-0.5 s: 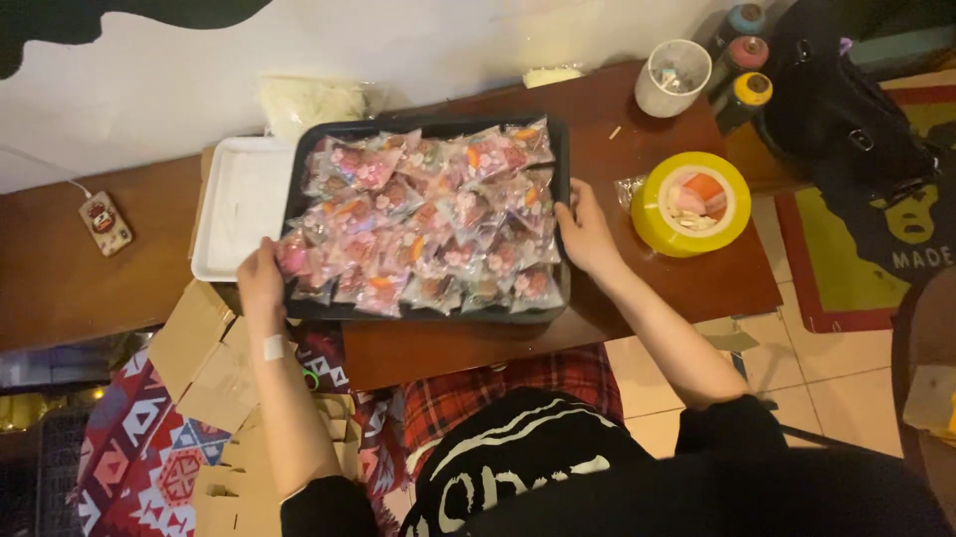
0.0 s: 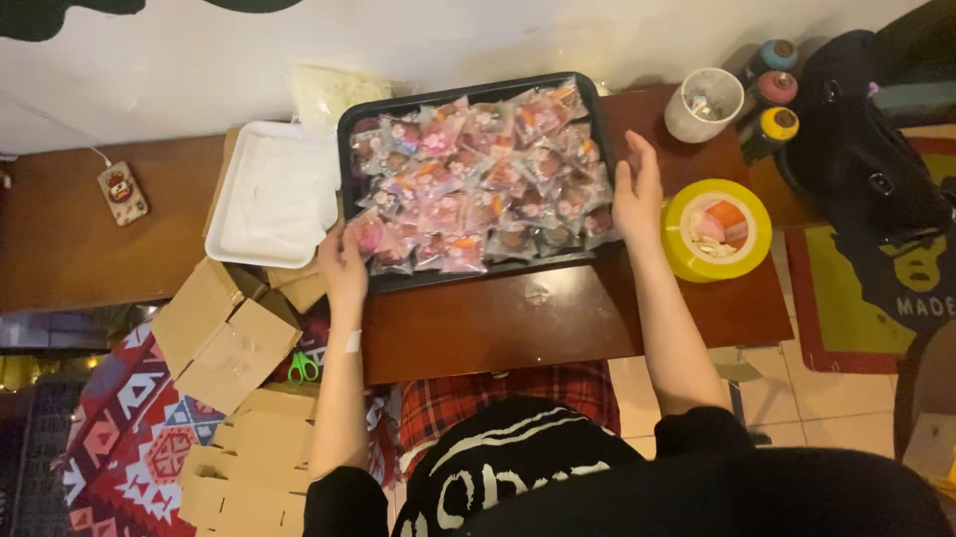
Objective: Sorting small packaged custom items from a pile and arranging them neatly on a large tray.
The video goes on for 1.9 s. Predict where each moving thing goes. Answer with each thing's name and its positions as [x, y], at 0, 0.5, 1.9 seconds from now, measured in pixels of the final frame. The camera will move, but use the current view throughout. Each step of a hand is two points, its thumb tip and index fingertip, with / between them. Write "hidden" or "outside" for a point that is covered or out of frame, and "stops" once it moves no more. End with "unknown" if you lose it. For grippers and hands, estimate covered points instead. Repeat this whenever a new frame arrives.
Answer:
large black tray of packaged items: [480, 182] [494, 167] [494, 167]
left hand: [347, 232]/[346, 224] [353, 222]/[353, 216] [346, 201]/[357, 199]
right hand: [619, 165]/[628, 135] [590, 171]/[595, 147] [538, 256]/[515, 223]

